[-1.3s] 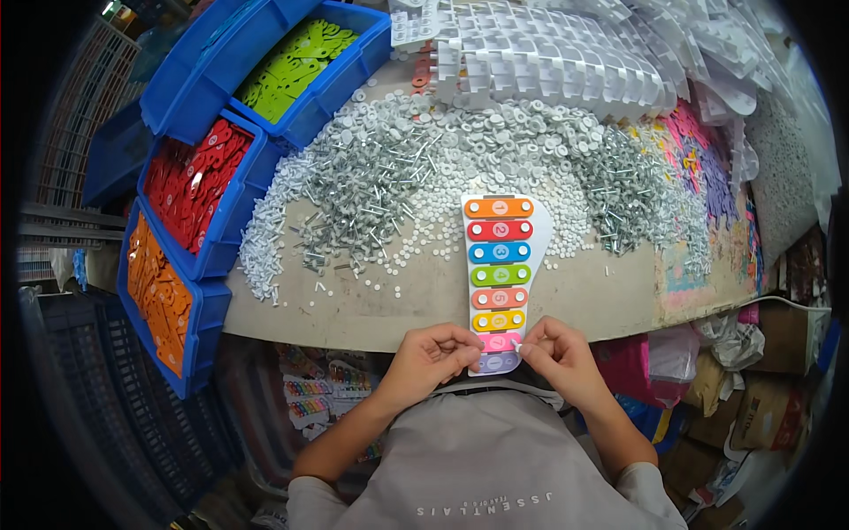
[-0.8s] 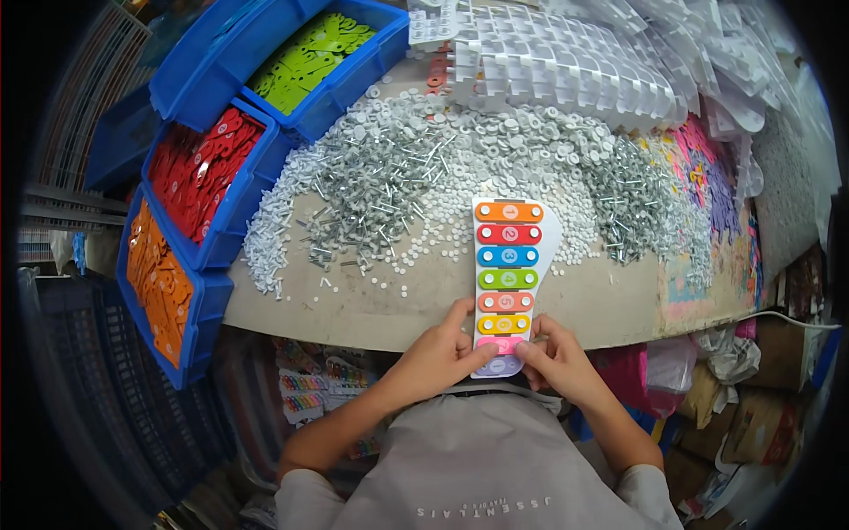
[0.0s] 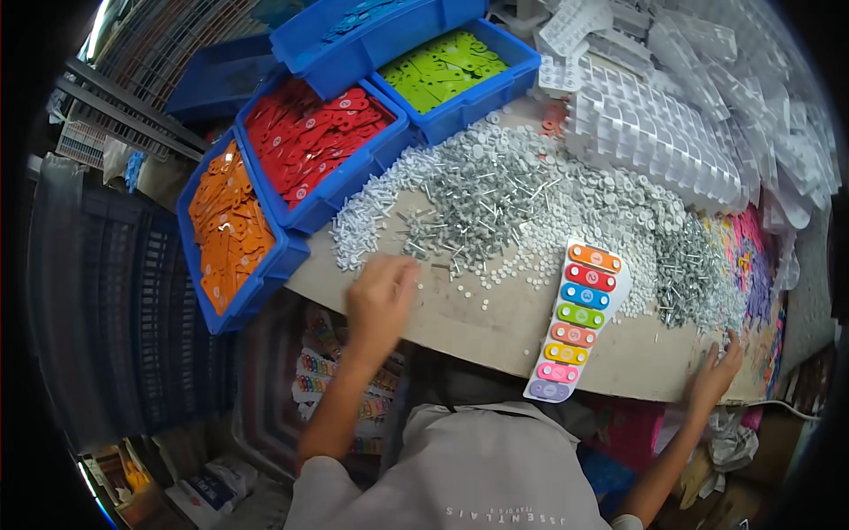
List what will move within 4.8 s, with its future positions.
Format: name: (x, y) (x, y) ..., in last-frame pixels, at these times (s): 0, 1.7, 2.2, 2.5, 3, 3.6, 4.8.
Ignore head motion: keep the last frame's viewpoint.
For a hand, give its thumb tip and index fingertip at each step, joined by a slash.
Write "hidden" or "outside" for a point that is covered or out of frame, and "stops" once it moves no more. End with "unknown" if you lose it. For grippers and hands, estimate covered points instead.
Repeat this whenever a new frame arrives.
toy xylophone with rainbow keys: (578, 319) (574, 321) (572, 322) (571, 321) (583, 319) (444, 359) hidden
left hand: (412, 273)/(412, 269) (501, 360)/(503, 363) (521, 396)/(526, 386) (527, 398)/(526, 388) (550, 388)/(544, 343) (487, 424)/(424, 349) (410, 378)/(408, 386)
right hand: (717, 342)/(723, 335) (559, 406)/(564, 402) (556, 397)/(565, 386) (555, 396)/(558, 388) (566, 390)/(567, 373) (494, 437)/(493, 419) (523, 346)/(526, 341)

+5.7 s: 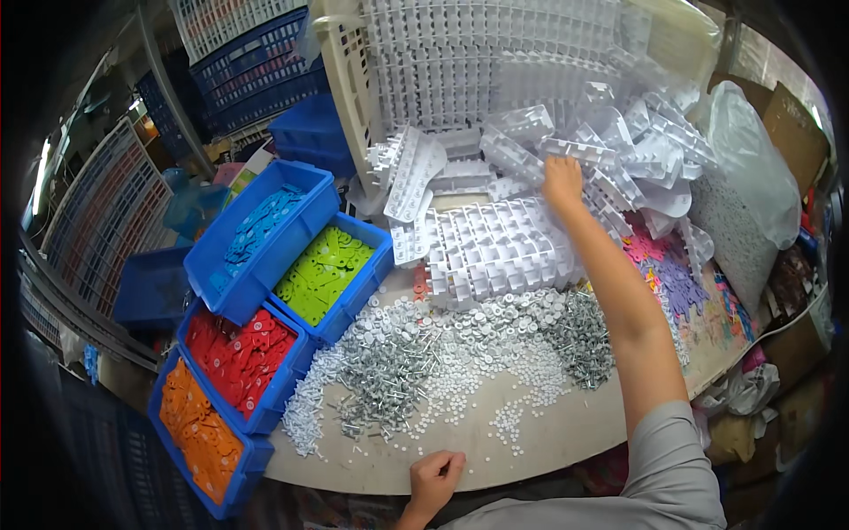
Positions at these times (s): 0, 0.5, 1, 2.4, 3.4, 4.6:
white plastic xylophone base: (578, 152) (502, 163) (473, 388) (488, 414) stops
left hand: (461, 456)/(457, 460) (457, 451)/(456, 455) (467, 428)/(455, 400) (412, 387)/(418, 377) (476, 366)/(478, 358) (410, 406)/(411, 402)
right hand: (548, 177)/(550, 162) (531, 153)/(529, 148) (483, 480)/(479, 468) (575, 355)/(576, 350) (488, 373)/(491, 369) (571, 347)/(569, 343)

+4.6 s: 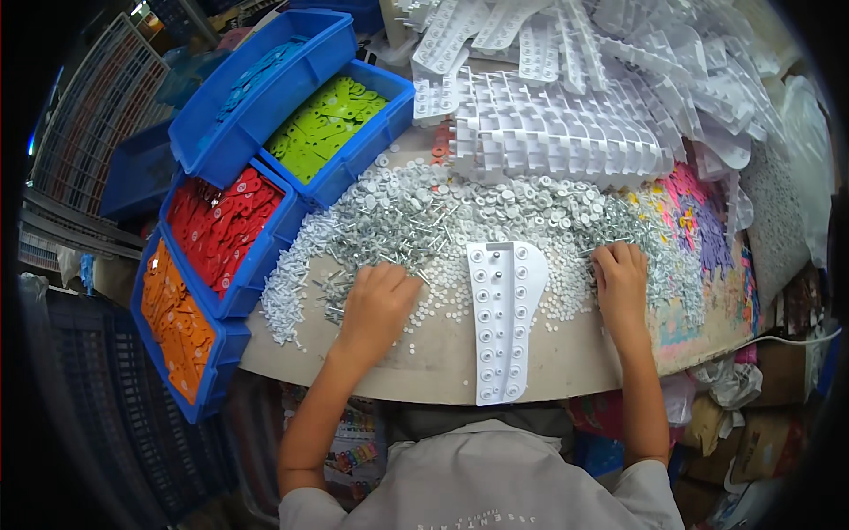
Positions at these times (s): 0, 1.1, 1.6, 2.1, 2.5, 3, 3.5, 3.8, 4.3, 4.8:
left hand: (411, 292)/(412, 288) (453, 311)/(454, 300) (499, 314)/(496, 308) (507, 312)/(503, 308) (449, 321)/(443, 310) (367, 333)/(366, 320) (362, 329)/(360, 326) (378, 332)/(374, 327) (500, 347)/(497, 339) (500, 366)/(501, 356)
right hand: (600, 264)/(599, 259) (509, 300)/(501, 281) (588, 257)/(585, 249) (595, 265)/(594, 255) (563, 304)/(560, 295) (513, 338)/(514, 331) (549, 320)/(547, 312) (528, 349)/(526, 338) (607, 303)/(610, 292) (613, 304)/(611, 296)

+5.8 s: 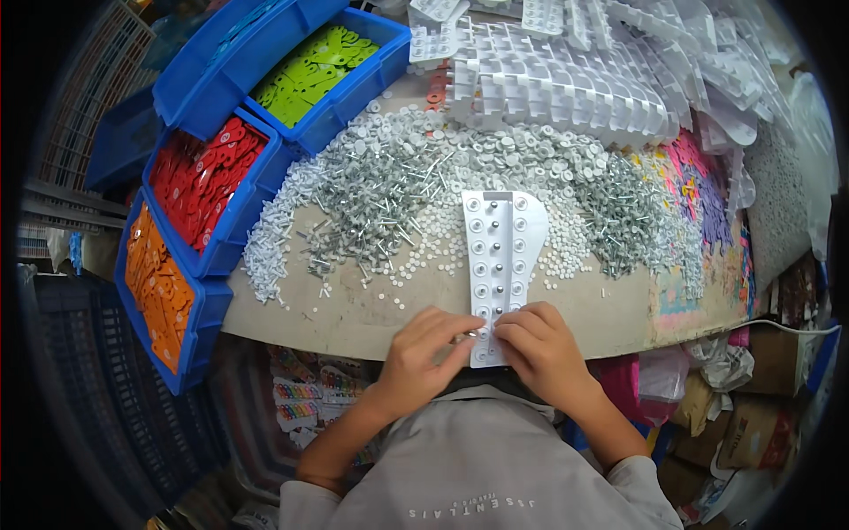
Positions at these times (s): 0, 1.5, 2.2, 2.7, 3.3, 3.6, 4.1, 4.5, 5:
left hand: (466, 336)/(473, 323) (455, 189)/(452, 183) (481, 213)/(480, 208) (481, 209)/(473, 204) (474, 187)/(468, 184) (481, 199)/(481, 193) (473, 213)/(473, 203) (478, 247)/(475, 242) (475, 257)/(473, 246)
right hand: (512, 341)/(503, 330) (579, 206)/(581, 199) (540, 211)/(540, 207) (528, 210)/(532, 206) (539, 222)/(540, 216) (551, 213)/(552, 207) (547, 220)/(544, 213) (526, 245)/(525, 241) (522, 250)/(523, 243)

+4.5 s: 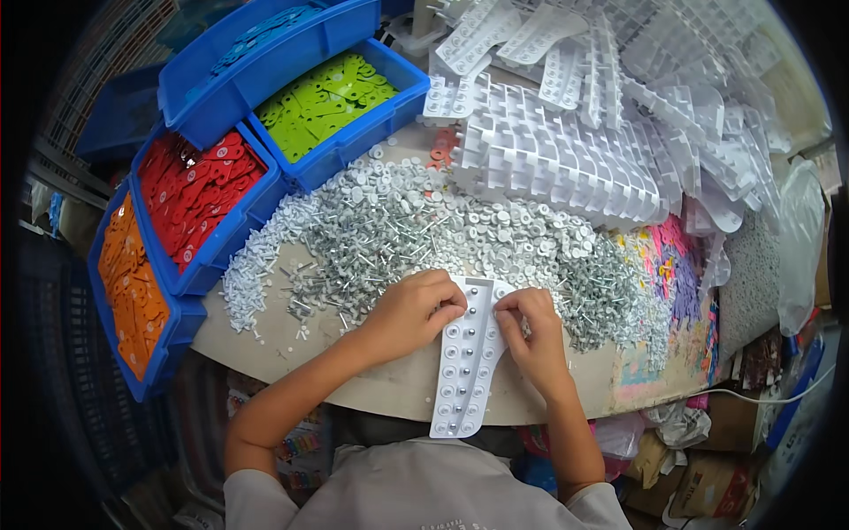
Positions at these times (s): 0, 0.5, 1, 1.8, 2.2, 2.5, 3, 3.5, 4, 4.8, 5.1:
left hand: (458, 312)/(456, 307) (454, 321)/(454, 311) (454, 303)/(449, 299) (444, 295)/(442, 289) (452, 352)/(452, 345) (452, 352)/(448, 345) (461, 340)/(443, 337) (483, 283)/(475, 274) (465, 258)/(466, 253) (395, 318)/(406, 307) (432, 363)/(438, 354)
right hand: (504, 315)/(504, 311) (499, 318)/(502, 312) (496, 326)/(499, 318) (524, 289)/(524, 282) (497, 351)/(498, 344) (489, 352)/(491, 345) (498, 345)/(499, 338) (529, 282)/(530, 277) (527, 282)/(528, 278) (496, 371)/(499, 367) (487, 370)/(492, 363)

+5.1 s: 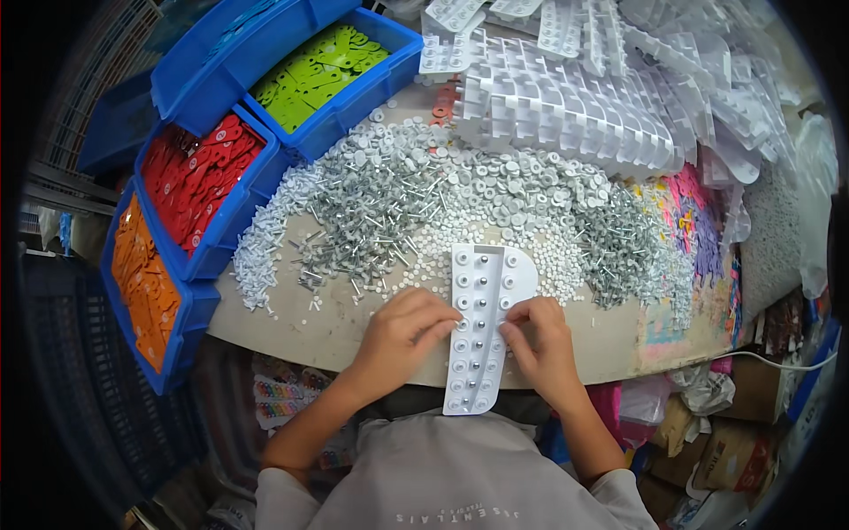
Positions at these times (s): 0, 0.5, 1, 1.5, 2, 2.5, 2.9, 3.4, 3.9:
left hand: (448, 324)/(454, 315) (462, 326)/(460, 321) (459, 324)/(459, 316) (472, 205)/(475, 197) (460, 287)/(461, 278) (462, 353)/(458, 348) (463, 350)/(459, 345) (492, 239)/(488, 234) (516, 222)/(506, 215)
right hand: (506, 331)/(511, 322) (505, 329)/(507, 322) (503, 329)/(507, 323) (508, 327)/(509, 321) (536, 229)/(536, 222) (509, 351)/(513, 344) (500, 352)/(505, 344) (510, 346)/(509, 339) (557, 239)/(560, 233)

